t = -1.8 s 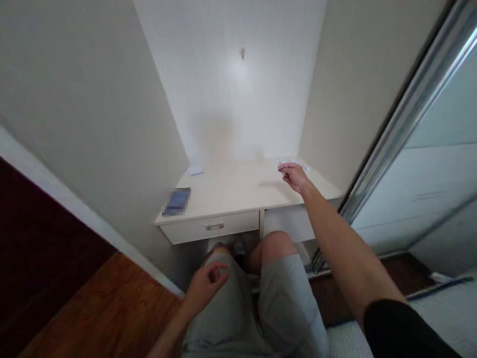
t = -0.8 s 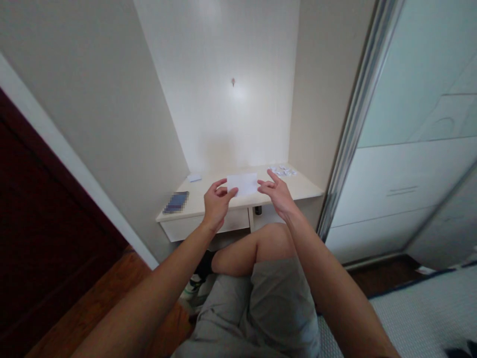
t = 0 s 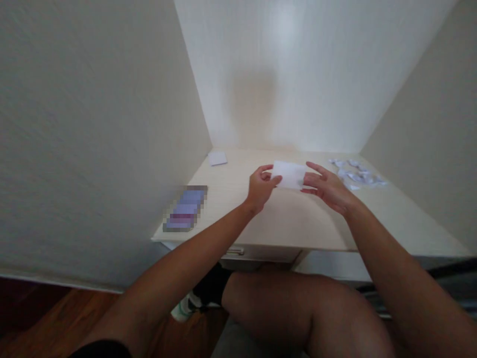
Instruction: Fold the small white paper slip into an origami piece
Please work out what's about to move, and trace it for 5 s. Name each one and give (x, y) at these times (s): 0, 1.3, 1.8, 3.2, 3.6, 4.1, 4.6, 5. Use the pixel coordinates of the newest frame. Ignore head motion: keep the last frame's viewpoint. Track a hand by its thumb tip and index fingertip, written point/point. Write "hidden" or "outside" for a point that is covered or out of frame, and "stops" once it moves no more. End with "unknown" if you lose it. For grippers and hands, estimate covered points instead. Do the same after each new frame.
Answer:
small white paper slip: (288, 176) (275, 171) (281, 172) (281, 174) (280, 174) (281, 174) (281, 177) (281, 178)
left hand: (282, 177)/(274, 168) (272, 168)/(269, 165) (281, 172)/(277, 164) (278, 171)/(275, 168) (278, 171)/(274, 169) (277, 171)/(274, 169) (280, 173)/(277, 171) (279, 174)/(278, 171)
right hand: (305, 178)/(304, 162) (283, 178)/(281, 178) (284, 172)/(288, 176) (286, 172)/(286, 169) (286, 172)/(286, 169) (287, 171)/(287, 168) (286, 174)/(282, 171) (285, 174)/(282, 173)

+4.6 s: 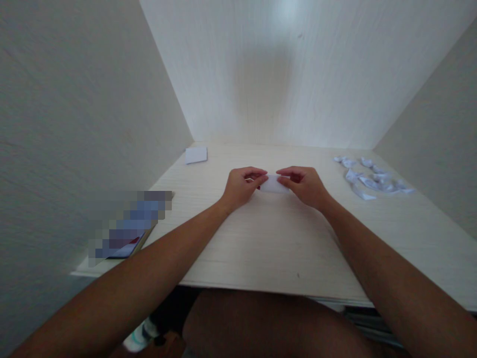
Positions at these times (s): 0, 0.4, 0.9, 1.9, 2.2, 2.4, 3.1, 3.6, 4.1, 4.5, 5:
small white paper slip: (273, 183) (272, 185) (273, 187) (273, 186) (272, 185) (272, 186) (276, 193) (276, 200) (277, 192) (275, 194) (276, 202)
left hand: (270, 178)/(267, 175) (270, 180)/(268, 175) (271, 183)/(269, 179) (270, 183)/(267, 179) (269, 181)/(266, 178) (270, 183)/(267, 178) (274, 186)/(272, 176) (275, 189)/(276, 178) (274, 182)/(272, 174) (274, 185)/(272, 176) (276, 193)/(274, 185)
right hand: (278, 180)/(275, 175) (278, 180)/(274, 178) (277, 183)/(272, 180) (278, 181)/(275, 179) (278, 182)/(276, 179) (278, 183)/(276, 181) (279, 188)/(279, 192) (276, 193)/(282, 199) (276, 182)/(279, 190) (272, 183)/(276, 191) (271, 185)/(276, 195)

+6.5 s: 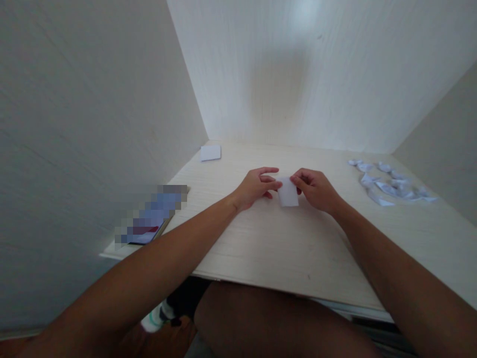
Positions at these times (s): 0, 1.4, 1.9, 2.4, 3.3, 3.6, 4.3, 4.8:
small white paper slip: (288, 192) (293, 185) (294, 182) (291, 183) (289, 184) (289, 183) (286, 184) (285, 184)
left hand: (283, 185)/(280, 171) (287, 195)/(283, 177) (287, 196)/(284, 176) (287, 196)/(284, 171) (288, 190)/(278, 164) (288, 185)/(279, 160) (287, 179)/(275, 157) (284, 174)/(269, 153)
right hand: (291, 178)/(294, 187) (300, 171)/(303, 180) (301, 169)/(304, 179) (298, 169)/(302, 181) (296, 172)/(299, 182) (296, 170)/(299, 180) (294, 172)/(296, 182) (292, 173)/(293, 182)

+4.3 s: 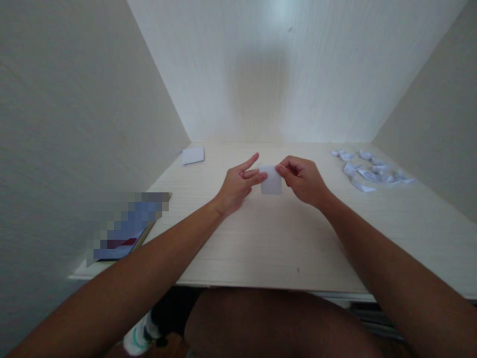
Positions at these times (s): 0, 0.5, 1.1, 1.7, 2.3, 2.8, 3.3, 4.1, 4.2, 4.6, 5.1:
small white paper slip: (271, 180) (269, 180) (276, 194) (276, 195) (275, 194) (271, 195) (269, 195) (271, 191) (273, 187) (277, 191) (275, 173)
left hand: (270, 175)/(258, 154) (266, 170)/(252, 150) (267, 182)/(270, 174) (271, 195)/(272, 189) (266, 199)/(271, 189) (264, 197)/(273, 186) (266, 209)/(271, 197) (271, 201)/(268, 198) (274, 197)/(270, 187) (277, 201)/(273, 185) (275, 173)/(272, 170)
right hand: (276, 167)/(279, 177) (275, 169)/(277, 178) (278, 182)/(280, 189) (281, 190)/(279, 187) (279, 196)/(280, 189) (274, 199)/(270, 187) (273, 199)/(271, 186) (276, 193)/(270, 187) unknown

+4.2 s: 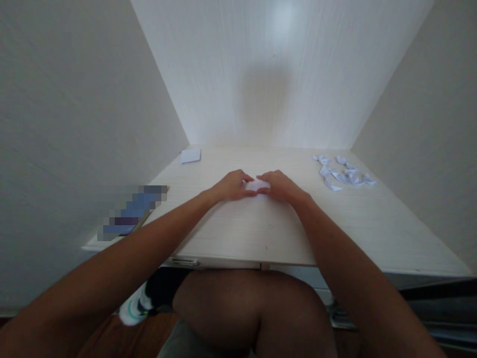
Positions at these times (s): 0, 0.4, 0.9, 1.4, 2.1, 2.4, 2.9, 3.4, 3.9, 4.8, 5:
small white paper slip: (256, 185) (259, 189) (256, 173) (247, 170) (252, 167) stops
left hand: (256, 194)/(254, 185) (258, 197)/(256, 183) (257, 173)/(255, 170) (250, 165)/(246, 161) (252, 161)/(254, 161) (257, 172)/(257, 160) (254, 168)/(254, 159) stops

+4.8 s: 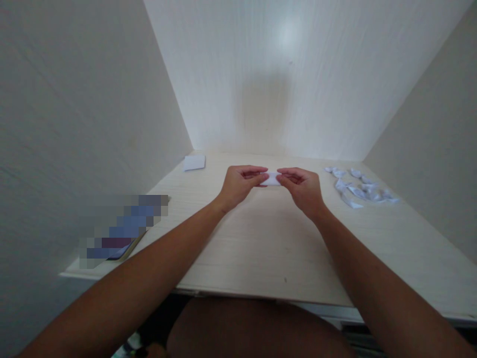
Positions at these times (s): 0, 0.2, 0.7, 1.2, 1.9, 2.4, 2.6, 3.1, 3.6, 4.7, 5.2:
small white paper slip: (271, 178) (271, 178) (271, 179) (273, 184) (270, 190) (269, 183) (270, 186) (270, 188) stops
left hand: (271, 177)/(269, 171) (272, 177)/(269, 171) (272, 178)/(269, 172) (274, 183)/(272, 180) (271, 187)/(271, 187) (272, 184)/(269, 173) (273, 185)/(270, 173) (272, 186)/(269, 170) (274, 187)/(270, 176) (272, 195)/(274, 179) (272, 195)/(275, 186)
right hand: (276, 177)/(277, 172) (276, 177)/(277, 173) (276, 178)/(276, 175) (276, 181)/(276, 177) (275, 189)/(274, 194) (273, 184)/(275, 190) (271, 183)/(275, 190) (272, 183)/(275, 190) stops

